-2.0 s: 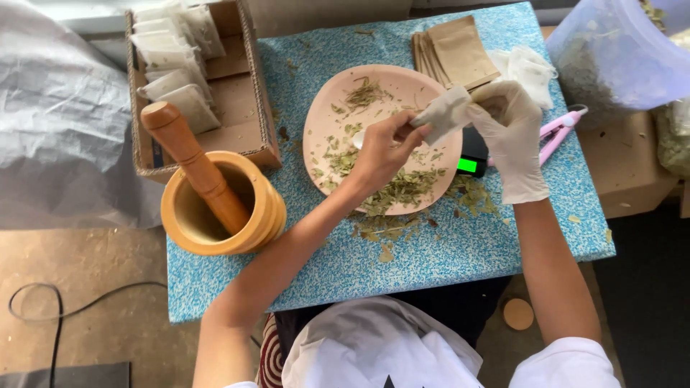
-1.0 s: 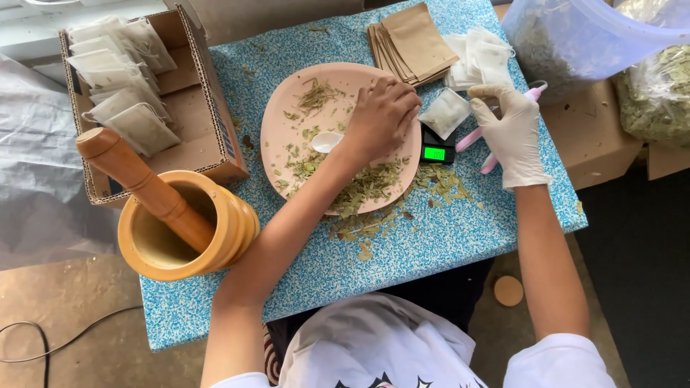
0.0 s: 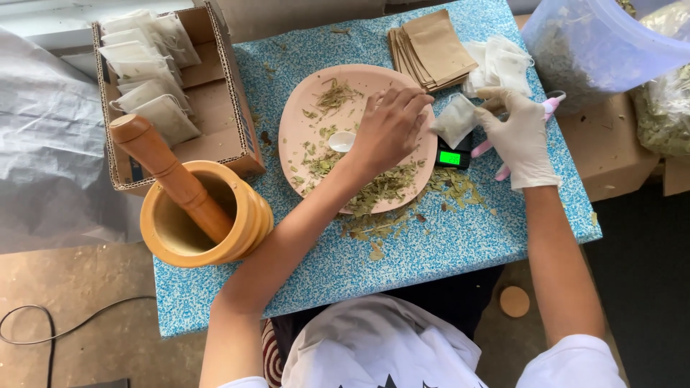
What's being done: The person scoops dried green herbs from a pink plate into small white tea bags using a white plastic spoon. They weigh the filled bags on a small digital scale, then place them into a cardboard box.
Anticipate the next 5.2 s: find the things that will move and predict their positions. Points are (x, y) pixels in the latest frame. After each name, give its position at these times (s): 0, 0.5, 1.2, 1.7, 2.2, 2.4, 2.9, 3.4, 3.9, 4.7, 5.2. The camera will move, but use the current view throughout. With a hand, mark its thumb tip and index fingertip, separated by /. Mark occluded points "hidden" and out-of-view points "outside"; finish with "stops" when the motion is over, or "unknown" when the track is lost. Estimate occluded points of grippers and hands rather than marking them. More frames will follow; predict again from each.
white tea bag filled with herbs: (455, 120) (383, 110) (340, 128) (344, 133) (347, 133) (338, 116) (338, 115) (335, 118) (333, 118) (338, 124) (321, 119)
white plastic spoon: (349, 141) (349, 141) (386, 95) (389, 96) (376, 120) (374, 108) (372, 110) (371, 113) (370, 113) (370, 116) (382, 106)
left hand: (423, 116)/(430, 102) (392, 127)/(386, 107) (332, 127)/(328, 109) (333, 129)/(339, 120) (333, 128)/(340, 122) (331, 125)/(321, 111) (321, 126)/(315, 107) (317, 123)/(317, 113) (315, 121)/(316, 113) (318, 125)/(318, 119) (301, 119)/(305, 111)
right hand: (472, 111)/(478, 95) (393, 98)/(393, 80) (410, 91)/(400, 87) (407, 82)/(398, 83) (384, 107)/(380, 111) (392, 99)/(385, 100) (383, 104)/(377, 106) (380, 108)/(374, 104) (379, 107)/(375, 103) (377, 110)/(371, 108) (388, 105)/(382, 99)

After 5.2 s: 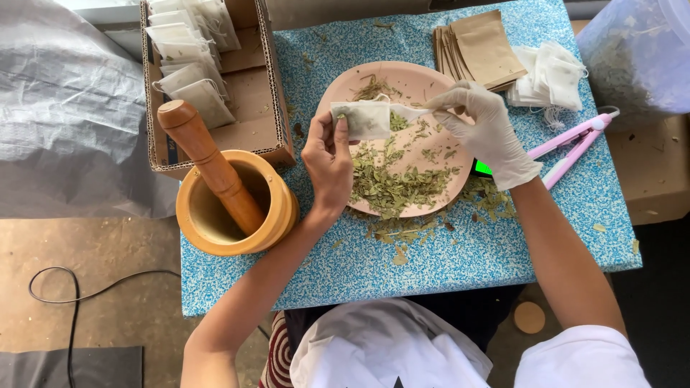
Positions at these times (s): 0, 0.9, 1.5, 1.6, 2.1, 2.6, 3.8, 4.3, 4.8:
white tea bag filled with herbs: (361, 121) (376, 120) (374, 127) (375, 125) (363, 123) (355, 118) (362, 121) (371, 118) (369, 124)
white plastic spoon: (423, 112) (420, 113) (414, 123) (411, 120) (424, 116) (424, 105) (423, 112) (420, 108) (415, 117)
left hand: (342, 120)/(346, 112) (359, 126)/(358, 118) (356, 124)/(357, 116) (358, 125)/(359, 117) (344, 120)/(347, 113) (338, 119)/(341, 112) (342, 120)/(345, 112) (355, 123)/(355, 117) (351, 122)/(354, 116)

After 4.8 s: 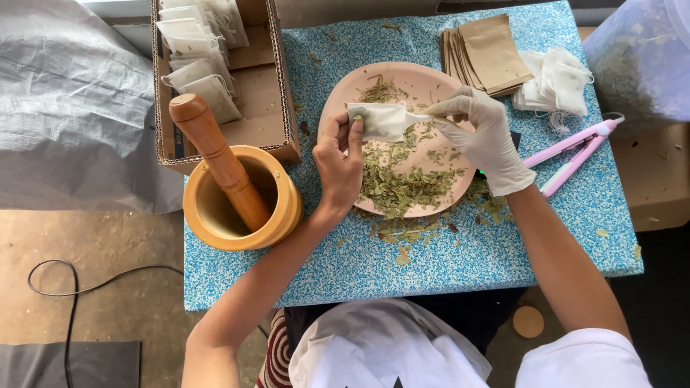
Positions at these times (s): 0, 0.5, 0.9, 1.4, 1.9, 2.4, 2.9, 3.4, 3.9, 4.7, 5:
white tea bag filled with herbs: (376, 122) (372, 112) (389, 99) (410, 124) (481, 127) (515, 143) stops
white plastic spoon: (420, 117) (435, 104) (414, 133) (402, 139) stops
left hand: (359, 119)/(362, 113) (353, 119)/(355, 112) (384, 135)/(382, 122) (401, 148)/(411, 138) (457, 139)/(458, 133) (500, 126)/(500, 120) (473, 128)/(498, 112) (472, 128)/(495, 113) (472, 128)/(495, 114) (474, 123)/(494, 112) (476, 123)/(495, 114)
right hand: (430, 116)/(427, 110) (446, 106)/(444, 98) (420, 129)/(416, 112) (419, 125)/(422, 120) (503, 107)/(516, 96) (525, 142)/(540, 124) (554, 131)/(556, 122) (550, 131)/(551, 127) (552, 133)/(547, 135) (544, 135)/(544, 137) (544, 134)/(544, 139)

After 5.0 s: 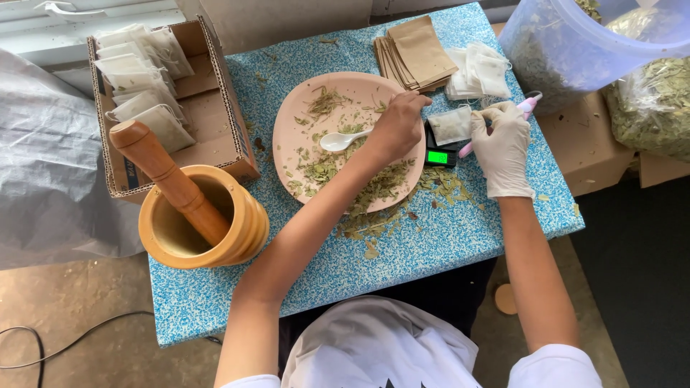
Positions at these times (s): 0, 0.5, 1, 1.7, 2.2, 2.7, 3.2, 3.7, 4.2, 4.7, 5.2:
white tea bag filled with herbs: (451, 126) (451, 125) (450, 118) (433, 29) (340, 41) (202, 70) (126, 116) (135, 109) (126, 92) (133, 91) (122, 101)
left hand: (416, 113)/(431, 103) (427, 114)/(427, 114) (451, 110)/(447, 80) (425, 12)/(413, 19) unknown
right hand: (475, 113)/(477, 118) (475, 116)/(477, 117) (476, 100)/(476, 87) (431, 41)/(431, 35) (345, 48)/(348, 38) (195, 56)/(206, 58) (131, 102)/(134, 111) (165, 120)/(161, 111) (154, 103)/(145, 91) (173, 87)/(165, 84) (192, 113)/(190, 113)

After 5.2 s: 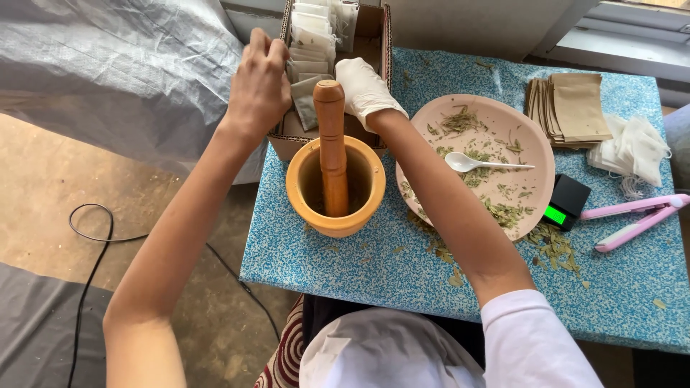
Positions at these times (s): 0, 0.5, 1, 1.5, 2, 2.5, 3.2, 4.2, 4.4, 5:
small bunch of filled white tea bags: (309, 100) (305, 98) (309, 77) (309, 77) (308, 70) (305, 64) (304, 67) (350, 75) stops
left hand: (278, 75)/(282, 64) (278, 82)/(281, 73) (284, 80)/(285, 75) (295, 110)/(297, 120) (305, 120)/(301, 110) (306, 111)/(302, 103) (307, 109)/(304, 98) (414, 157)/(379, 181) (592, 284)/(535, 279) (614, 178)/(655, 165)
right hand: (351, 94)/(347, 93) (318, 100)/(325, 89) (332, 81)/(328, 77) (328, 87)/(325, 82) (331, 83)/(330, 77) (326, 71)/(325, 63) (329, 66)/(319, 60) (550, 112)/(542, 107) (667, 146)/(657, 138) (664, 162)/(673, 159)

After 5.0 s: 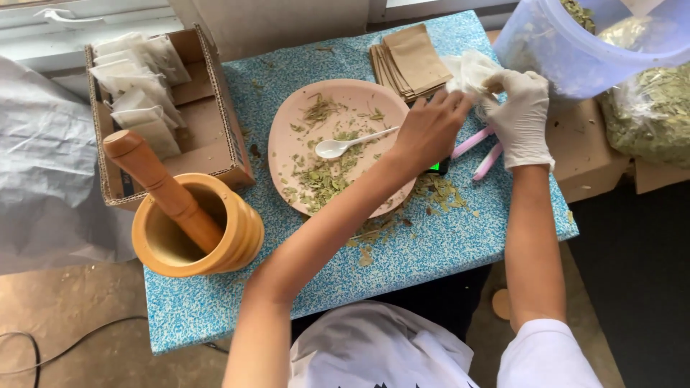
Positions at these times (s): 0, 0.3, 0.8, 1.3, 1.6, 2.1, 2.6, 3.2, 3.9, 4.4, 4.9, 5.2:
white plastic spoon: (351, 142) (351, 142) (351, 142) (353, 145) (354, 147) (356, 150) (355, 149) (354, 148) (358, 145) (357, 145) (373, 147) (380, 193)
empty white tea bag: (478, 73) (486, 77) (498, 80) (333, 144) (324, 165) (329, 172) (316, 167) (316, 171) (324, 163) (284, 155) stops
left hand: (447, 121)/(469, 99) (456, 109)/(484, 77) (429, 150)/(420, 106) (325, 160)/(326, 171) (324, 167)/(321, 184) (325, 165)/(328, 168) (322, 166)/(316, 171) (320, 166)/(320, 171) (334, 167)/(320, 143) (293, 159)/(272, 134) stops
right hand: (481, 91)/(485, 87) (479, 87)/(484, 96) (507, 63)/(506, 67) (332, 117)/(336, 102) (326, 189)/(330, 152) (329, 162)/(334, 149) (328, 165)/(333, 143) (327, 177)/(324, 171) (329, 168)/(320, 160) (362, 144)/(357, 130) (379, 156)/(371, 148) (386, 190)/(378, 184)

